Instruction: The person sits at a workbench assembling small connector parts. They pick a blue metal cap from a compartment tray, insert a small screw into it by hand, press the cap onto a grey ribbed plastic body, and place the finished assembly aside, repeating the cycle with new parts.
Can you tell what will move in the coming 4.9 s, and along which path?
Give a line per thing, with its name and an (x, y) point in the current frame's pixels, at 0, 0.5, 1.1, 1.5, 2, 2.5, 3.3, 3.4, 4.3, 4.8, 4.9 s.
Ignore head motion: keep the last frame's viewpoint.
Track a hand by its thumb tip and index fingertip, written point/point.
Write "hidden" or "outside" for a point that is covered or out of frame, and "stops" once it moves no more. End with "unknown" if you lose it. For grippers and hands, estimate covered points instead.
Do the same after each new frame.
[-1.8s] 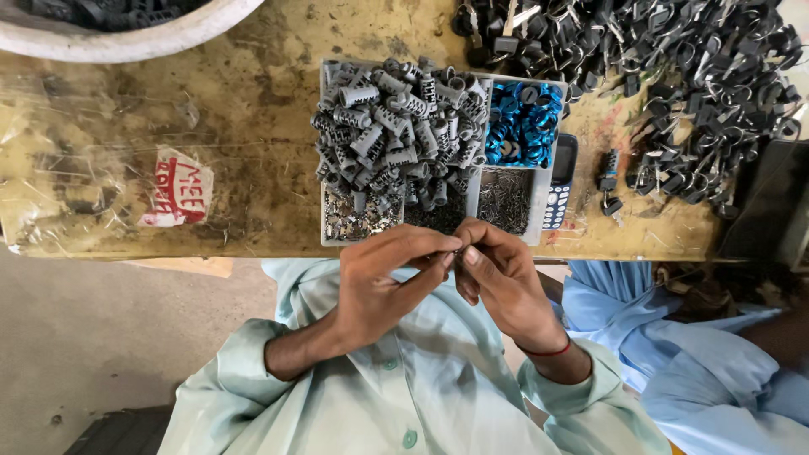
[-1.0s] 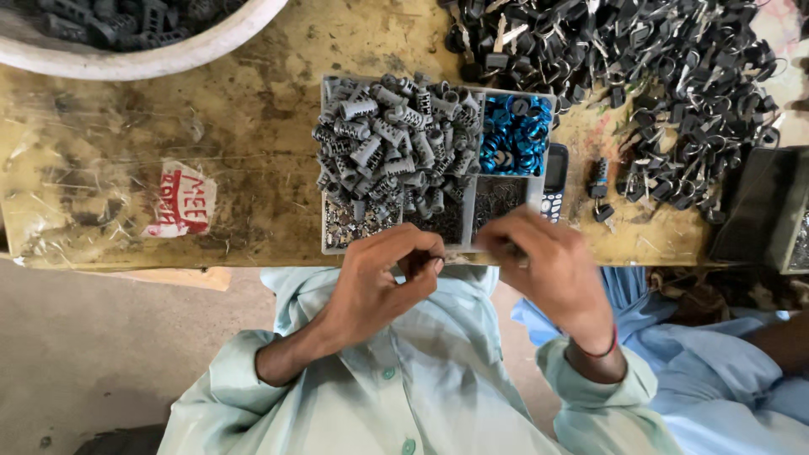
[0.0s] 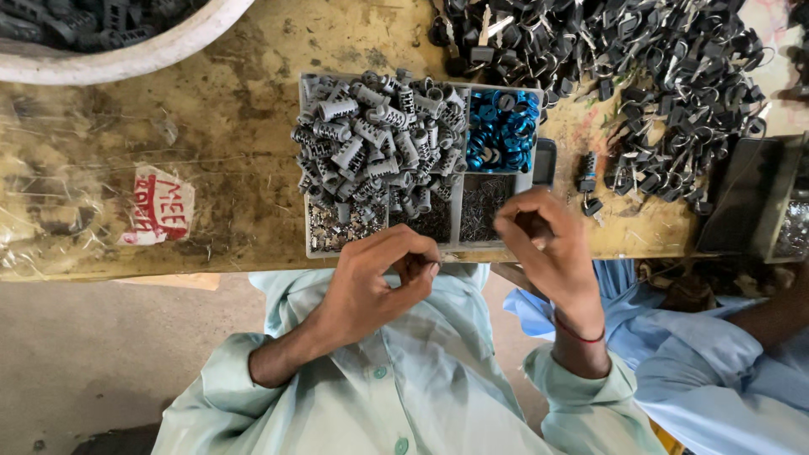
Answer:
grey ribbed lock cylinder: hidden hidden hidden hidden hidden hidden (463, 217) (466, 220) (440, 261) stops
left hand: (431, 271)/(432, 258) (434, 269)/(435, 260) (436, 273)/(438, 261) (431, 271)/(432, 260) (423, 278)/(424, 269) (420, 278)/(423, 275) (430, 268)/(428, 263) (432, 271)/(430, 265) (426, 271)/(419, 272) (440, 268)/(429, 245) (435, 262)/(433, 247)
right hand: (495, 224)/(502, 215) (451, 271)/(457, 261) (452, 277)/(459, 266) (447, 273)/(453, 261) (444, 283)/(442, 272) (450, 225)/(449, 210) (445, 212)/(453, 195) (450, 214)/(457, 197) (453, 260)/(442, 249) (446, 260)/(447, 234) (440, 268)/(445, 238)

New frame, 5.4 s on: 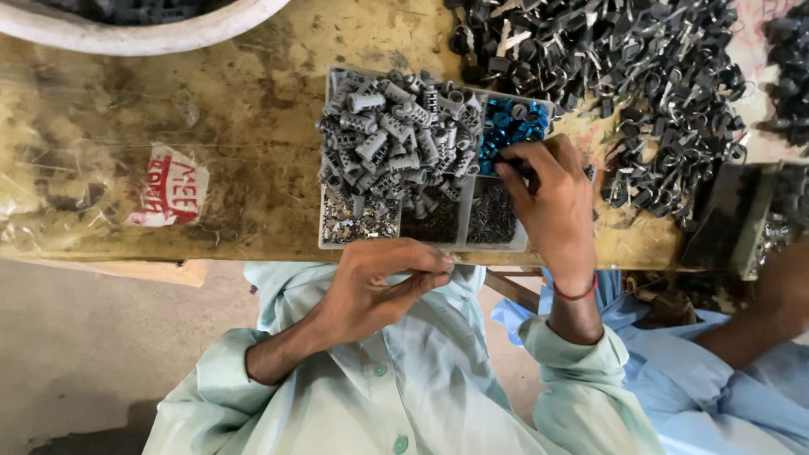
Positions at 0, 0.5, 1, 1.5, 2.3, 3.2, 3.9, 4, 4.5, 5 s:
black keys on a ring with a lock cylinder: (586, 197) (586, 197) (586, 197) (586, 197) (586, 201) (449, 239) hidden hidden hidden hidden
blue metal cap: hidden hidden (463, 259) (447, 270) (462, 280) (449, 276) hidden hidden hidden hidden
left hand: (440, 279)/(441, 268) (433, 276)/(441, 265) (434, 284)/(441, 271) (422, 293)/(440, 279) (453, 290)/(466, 264) (446, 285)/(444, 262) (363, 233)/(363, 222) (363, 231)/(365, 223) (373, 241)/(365, 235) (374, 233)/(376, 220)
right hand: (509, 163)/(518, 154) (523, 173)/(521, 159) (476, 272)/(464, 251) (456, 279)/(460, 229) (587, 229)/(604, 218) (438, 300)/(468, 256) (446, 239)/(443, 217) (445, 233)/(440, 212) (439, 228)/(442, 213) (450, 231)/(452, 218)

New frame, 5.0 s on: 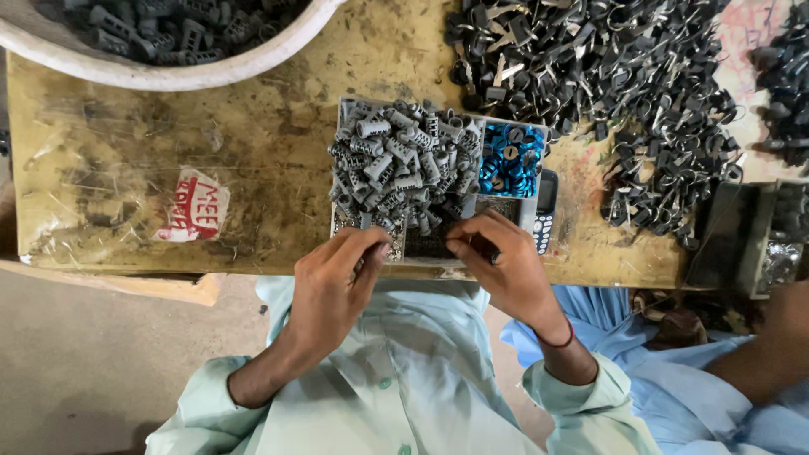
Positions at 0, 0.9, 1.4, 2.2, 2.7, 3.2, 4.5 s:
small metal lock shutter: (386, 245) (447, 273) (439, 273) (445, 274) (447, 259) (451, 277) (439, 270)
left hand: (381, 250)/(383, 237) (432, 275)/(444, 257) (431, 280)/(433, 267) (439, 280)/(440, 270) (438, 260)/(446, 258) (439, 275)/(443, 266) (435, 278)/(431, 279)
right hand: (455, 248)/(456, 237) (455, 270)/(445, 268) (469, 267)/(466, 255) (496, 242)/(501, 231) (457, 273)/(466, 263) (455, 276)/(460, 270) (467, 268)/(453, 251)

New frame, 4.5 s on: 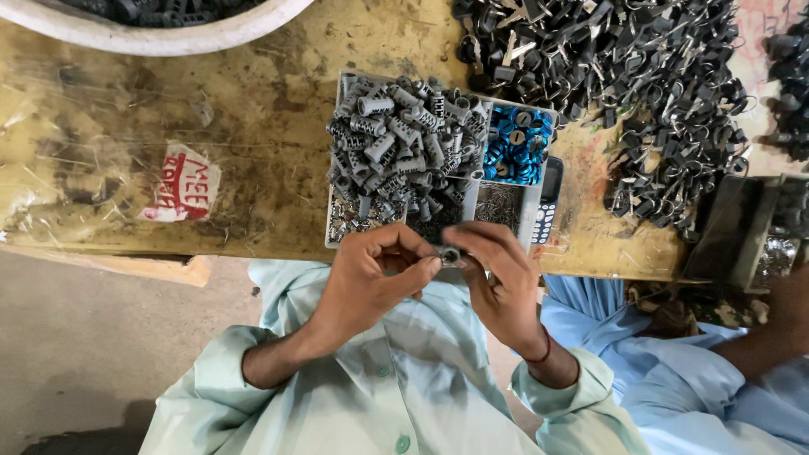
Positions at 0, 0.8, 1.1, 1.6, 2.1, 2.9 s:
blue metal cap: hidden hidden hidden (467, 272) (450, 288) (454, 269)
left hand: (433, 265)/(429, 266) (433, 271)/(435, 251) (446, 278)/(450, 269) (436, 284)/(449, 272) (441, 297)/(456, 271) (446, 280)/(456, 254)
right hand: (466, 255)/(452, 238) (494, 200)/(499, 184) (531, 145)/(536, 138) (480, 275)/(464, 256) (449, 282)/(449, 252) (562, 227)/(560, 222)

